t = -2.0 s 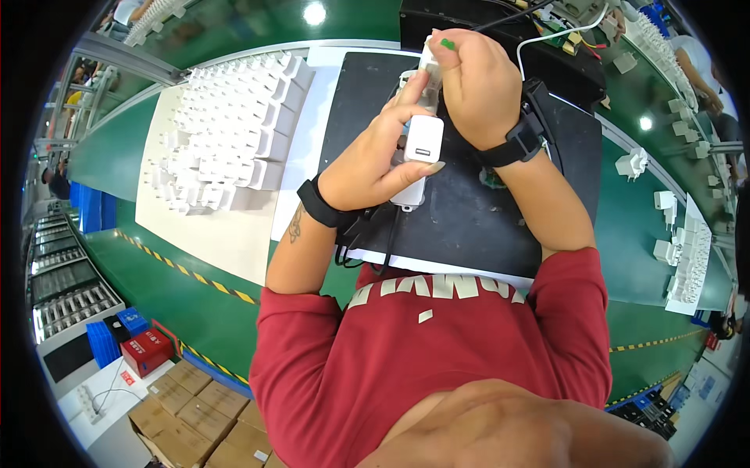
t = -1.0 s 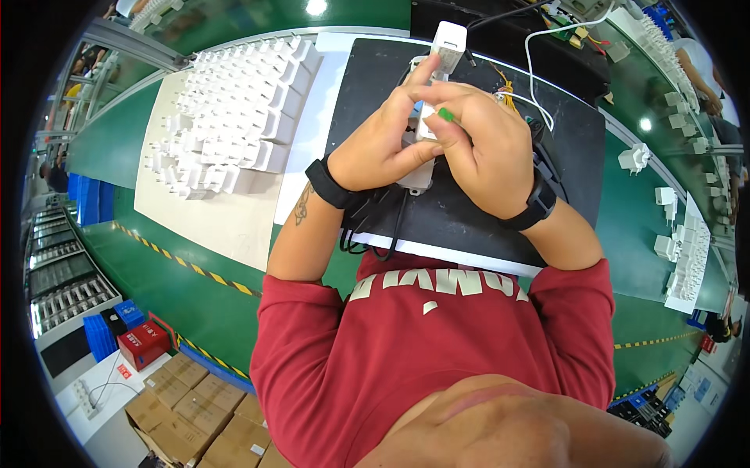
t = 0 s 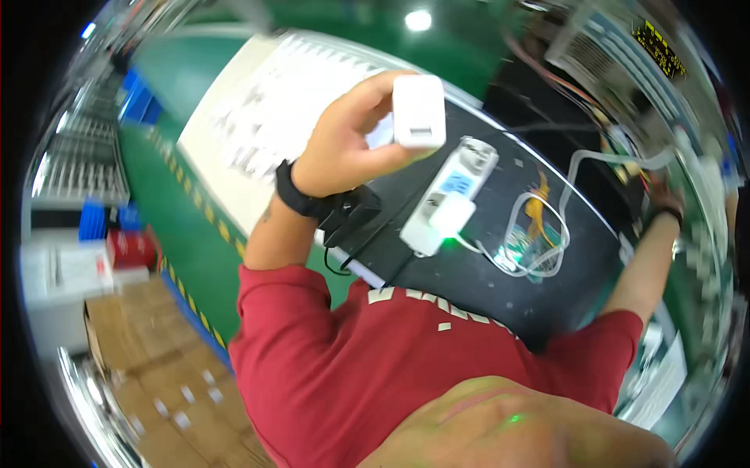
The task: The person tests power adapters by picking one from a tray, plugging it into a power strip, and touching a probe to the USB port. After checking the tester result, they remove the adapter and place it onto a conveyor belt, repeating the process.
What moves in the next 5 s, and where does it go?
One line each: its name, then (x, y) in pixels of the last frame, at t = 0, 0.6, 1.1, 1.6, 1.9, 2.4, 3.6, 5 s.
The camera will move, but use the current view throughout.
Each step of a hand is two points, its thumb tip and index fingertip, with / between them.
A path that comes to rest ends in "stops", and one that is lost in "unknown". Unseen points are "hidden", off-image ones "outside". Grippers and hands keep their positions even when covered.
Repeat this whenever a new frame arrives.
white USB power adapter: hidden hidden (631, 148) (487, 124) (488, 125) (498, 145) stops
green LED USB test probe with white cable: (451, 238) (451, 238) (451, 238) (451, 238) (451, 238) (451, 238) (522, 139) (508, 156)
left hand: (412, 151)/(426, 95) (248, 172)/(247, 163) (233, 172)/(230, 145) (441, 108)/(462, 84) (446, 132)/(469, 110) (446, 172)/(485, 131) (444, 234)/(465, 187) (229, 177)/(238, 168)
right hand: (659, 184)/(660, 176) (690, 177)/(688, 180) (661, 183)/(647, 138) (501, 129)/(476, 94) (505, 132)/(476, 98) (493, 198)/(505, 164) (501, 135)/(512, 131) (694, 222)/(696, 225)

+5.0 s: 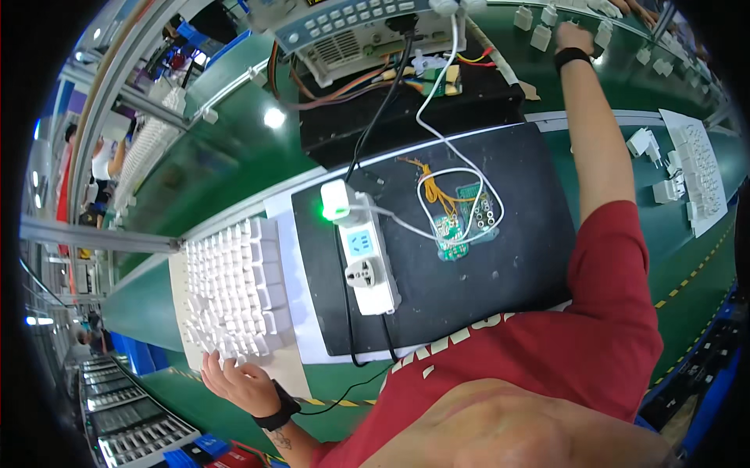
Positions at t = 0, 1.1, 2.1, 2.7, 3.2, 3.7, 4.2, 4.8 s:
white USB power adapter: (335, 199) (335, 199) (335, 199) (335, 199) (335, 199) (335, 199) (335, 199) (326, 187)
white USB power adapter: hidden (325, 320) (339, 262) (358, 268) (357, 271) (359, 271) (353, 280) (354, 276)
green LED USB test probe with white cable: (333, 211) (333, 211) (347, 186) (343, 179) (343, 180) (360, 250) (364, 267) (379, 264)
left hand: (232, 370)/(230, 360) (329, 323)/(291, 235) (361, 268)/(330, 234) (394, 277)/(358, 235) (393, 280)/(362, 235) (397, 272)/(357, 227) (384, 266)/(356, 224) (358, 188)/(345, 167)
right hand: (566, 26)/(571, 27) (358, 310)/(288, 225) (355, 199)/(341, 186) (336, 197)/(332, 180) (328, 192)/(335, 182) (349, 265)/(343, 254) (358, 271)/(353, 266) (368, 266)/(361, 259)

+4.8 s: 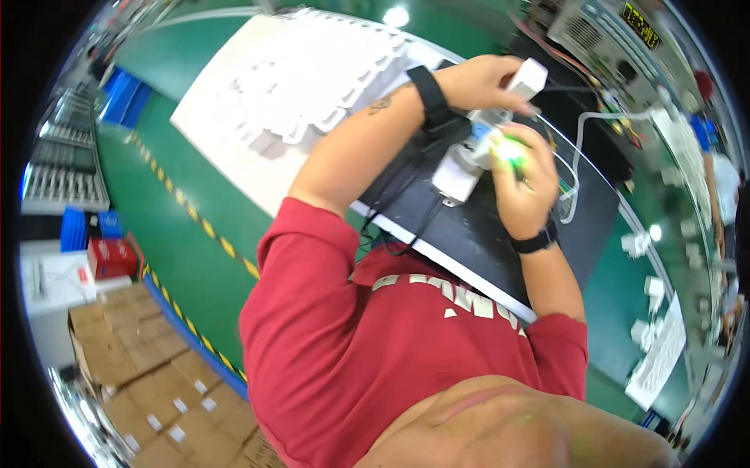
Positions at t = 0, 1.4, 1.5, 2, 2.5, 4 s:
green LED USB test probe with white cable: (513, 158) (497, 147) stops
left hand: (532, 105)/(529, 87) (192, 123)/(187, 120) (193, 121)/(193, 120) (181, 98)/(167, 94) outside (490, 116)/(517, 83)
right hand: (492, 153)/(498, 142) (641, 142)/(641, 145) (637, 125)/(638, 130) (635, 112)/(636, 115) (665, 142)/(662, 139) (501, 151)/(497, 124)

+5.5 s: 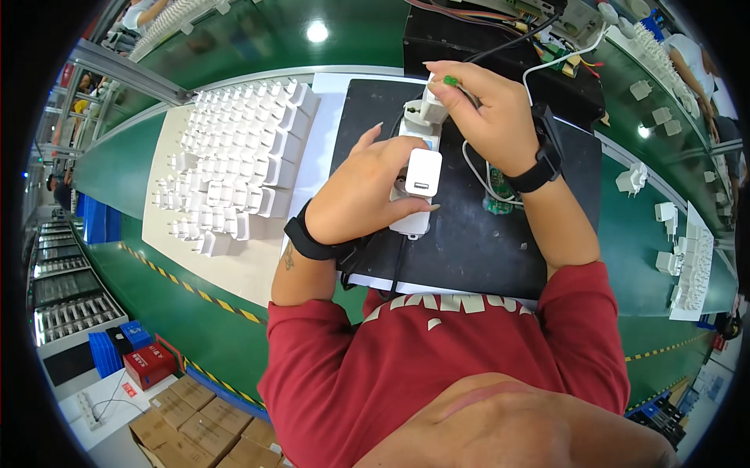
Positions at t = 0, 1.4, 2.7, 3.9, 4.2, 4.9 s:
left hand: (421, 210)/(425, 152) (158, 248)/(152, 221) (189, 220)/(185, 222) (190, 225)/(180, 220) (202, 226)/(181, 214) (172, 259)/(152, 249)
right hand: (437, 89)/(433, 70) (604, 53)/(606, 56) (653, 34)/(641, 32) (684, 95)/(667, 85) (685, 96)/(668, 87) (689, 96)/(671, 75)

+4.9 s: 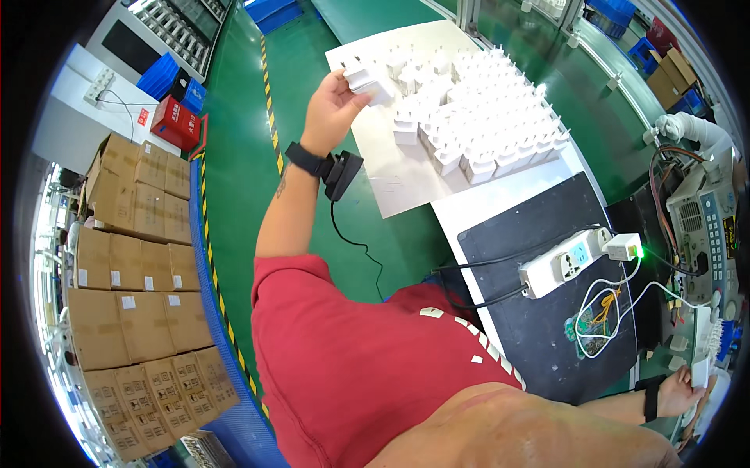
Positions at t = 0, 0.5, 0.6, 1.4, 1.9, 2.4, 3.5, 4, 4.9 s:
white USB power adapter: (366, 84) (592, 284) (605, 309) (594, 354) (597, 362) (597, 319) (556, 335) (547, 303) (565, 309)
white USB power adapter: (700, 373) (614, 352) (609, 351) (592, 383) (591, 392) (626, 390) (597, 368) (583, 334) (576, 342)
left hand: (370, 96)/(362, 69) (571, 280)/(595, 249) (590, 306)/(621, 279) (563, 382)/(607, 323) (575, 400)/(623, 321) (581, 304)/(615, 312) (543, 360)/(561, 319) (541, 312)/(543, 280) (555, 332)/(579, 258)
right hand: (702, 387)/(706, 367) (597, 340)/(644, 304) (574, 335)/(635, 308) (551, 367)/(606, 353) (562, 363)/(601, 369) (593, 370)/(632, 369) (575, 349)/(589, 338) (569, 323)/(579, 306) (552, 327)/(581, 306)

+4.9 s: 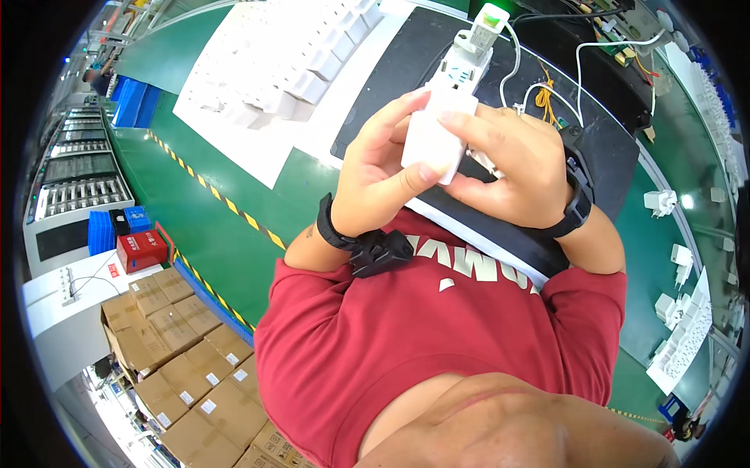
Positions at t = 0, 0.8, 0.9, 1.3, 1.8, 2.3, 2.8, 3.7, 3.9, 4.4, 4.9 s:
white USB power adapter: (487, 26) (487, 26) (487, 26) (487, 26) (487, 26) (487, 26) (487, 26) (493, 31) (490, 30) outside hidden
white USB power adapter: (437, 136) (301, 134) (260, 130) (216, 107) hidden hidden hidden hidden hidden hidden hidden
white USB power adapter: (486, 161) (522, 154) (546, 146) (566, 95) (526, 86) (426, 51) (454, 77) stops
green LED USB test probe with white cable: (495, 20) (495, 20) (495, 20) (495, 20) (495, 20) (495, 20) (496, 24) (471, 63) (473, 62) (471, 84) (467, 78)
left hand: (442, 169)/(411, 75) (306, 150)/(289, 118) (280, 142)/(257, 117) (226, 113)/(208, 115) (324, 118)/(325, 88) (431, 73)/(420, 20) (435, 97)/(449, 15) (484, 53)/(496, 20) (484, 51)/(498, 17) outside (182, 128)/(184, 118)
right hand: (455, 166)/(441, 118) (485, 161)/(505, 117) (510, 148)/(532, 108) (571, 101)/(562, 46) (570, 104)/(577, 61) (568, 75)/(561, 35) (492, 41)/(502, 15) (454, 65)/(453, 64) (458, 69)/(456, 61) (457, 89)/(457, 81) (473, 80)/(483, 22)

